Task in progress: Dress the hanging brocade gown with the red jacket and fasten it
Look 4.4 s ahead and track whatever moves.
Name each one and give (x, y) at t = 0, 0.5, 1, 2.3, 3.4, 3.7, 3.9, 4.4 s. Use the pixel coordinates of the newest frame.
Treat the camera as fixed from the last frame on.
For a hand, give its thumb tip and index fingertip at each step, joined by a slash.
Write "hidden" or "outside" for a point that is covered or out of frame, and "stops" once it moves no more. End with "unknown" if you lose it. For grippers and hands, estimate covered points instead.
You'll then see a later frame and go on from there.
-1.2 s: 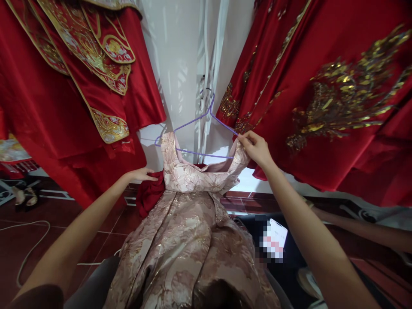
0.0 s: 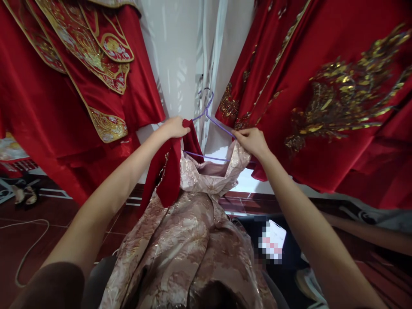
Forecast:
red jacket with jeweled clasps: (167, 167) (164, 166) (174, 156) (198, 149) (200, 166) stops
pink brocade gown: (192, 232) (186, 247) stops
left hand: (193, 132)/(185, 130) (181, 135)/(177, 138) (181, 136)/(178, 134) (187, 143)/(182, 141) (195, 160)/(190, 156) (195, 162)/(197, 159) (196, 163)/(198, 160) (198, 162)/(199, 162)

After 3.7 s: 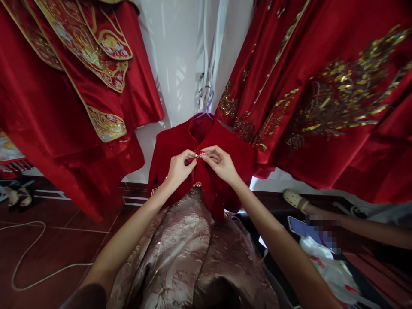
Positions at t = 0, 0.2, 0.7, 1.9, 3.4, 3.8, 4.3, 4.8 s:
left hand: (197, 161)/(198, 158) (198, 161)/(200, 159) (199, 161)/(201, 161) (179, 171)/(175, 168) (173, 173)/(174, 169) (179, 195)/(177, 189) (181, 196)/(180, 194) (183, 197)/(181, 193)
right hand: (204, 158)/(203, 153) (203, 157)/(203, 152) (203, 158)/(201, 148) (203, 185)/(201, 173) (184, 173)/(180, 169) (199, 189)/(198, 187) (192, 192)/(196, 190) (184, 192)/(184, 191)

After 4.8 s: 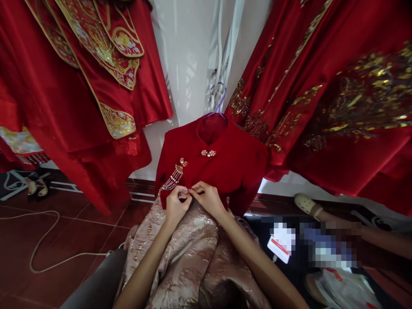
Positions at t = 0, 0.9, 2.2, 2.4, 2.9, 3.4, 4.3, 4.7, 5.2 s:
red jacket with jeweled clasps: (210, 165) (209, 169) (209, 167) (210, 167) (212, 168) (217, 168) (214, 162) (215, 143) (161, 183)
pink brocade gown: (194, 247) (194, 247) (194, 247) (194, 247) (194, 247) (194, 247) (194, 247) (194, 247) (200, 233)
left hand: (190, 196)/(188, 192) (187, 196)/(186, 192) (195, 194)/(193, 195) (187, 172)/(190, 174) (193, 165)/(192, 170) (214, 157)/(212, 155) (192, 143)/(196, 126) (171, 141)/(172, 127) (163, 165)/(164, 158)
right hand: (192, 192)/(192, 190) (193, 194)/(192, 188) (196, 196)/(196, 187) (205, 190)/(203, 186) (208, 192)/(205, 187) (228, 201)/(222, 197) (205, 143)/(226, 137) (240, 141)/(251, 143) (256, 136)/(261, 145)

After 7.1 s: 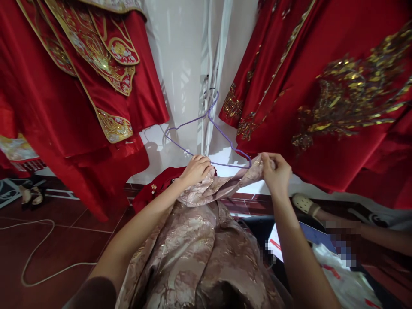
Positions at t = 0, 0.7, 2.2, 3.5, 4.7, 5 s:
red jacket with jeweled clasps: (156, 189) (156, 189) (156, 189) (172, 169) (168, 169) (172, 166)
left hand: (213, 168)/(211, 170) (189, 149)/(191, 151) (163, 157)/(155, 145) (192, 130)/(188, 131) (187, 136)/(179, 139) (187, 136)/(181, 138)
right hand: (264, 155)/(261, 156) (244, 135)/(245, 137) (244, 135)/(245, 137) (242, 132)/(243, 143) (202, 148)/(203, 147) (207, 148)/(211, 145)

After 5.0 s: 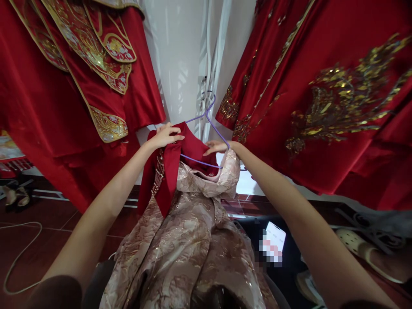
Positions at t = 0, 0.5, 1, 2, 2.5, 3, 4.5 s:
red jacket with jeweled clasps: (167, 167) (187, 149) (209, 153) (204, 153) (200, 170) (204, 170) (204, 170)
left hand: (183, 137)/(177, 139) (181, 139)/(177, 140) (183, 142)/(180, 141) (185, 144)/(182, 144) (198, 160)/(196, 157) (197, 162)/(194, 157) (199, 163)/(198, 165)
right hand: (203, 149)/(207, 146) (247, 144)/(246, 137) unknown

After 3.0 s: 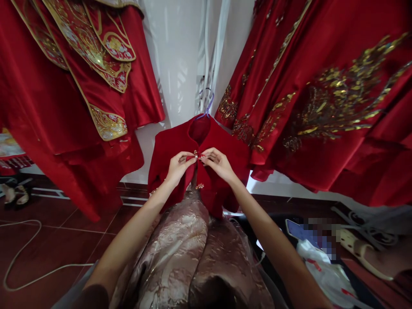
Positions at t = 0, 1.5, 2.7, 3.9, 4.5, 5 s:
left hand: (196, 160)/(193, 155) (198, 161)/(197, 163) (175, 170)/(172, 167) (177, 170)/(177, 166) (173, 176)/(172, 172) (180, 196)/(179, 193)
right hand: (203, 160)/(204, 156) (202, 161)/(200, 152) (195, 173)/(202, 173) (182, 168)/(190, 166) (188, 173)/(189, 171) (185, 197)/(189, 193)

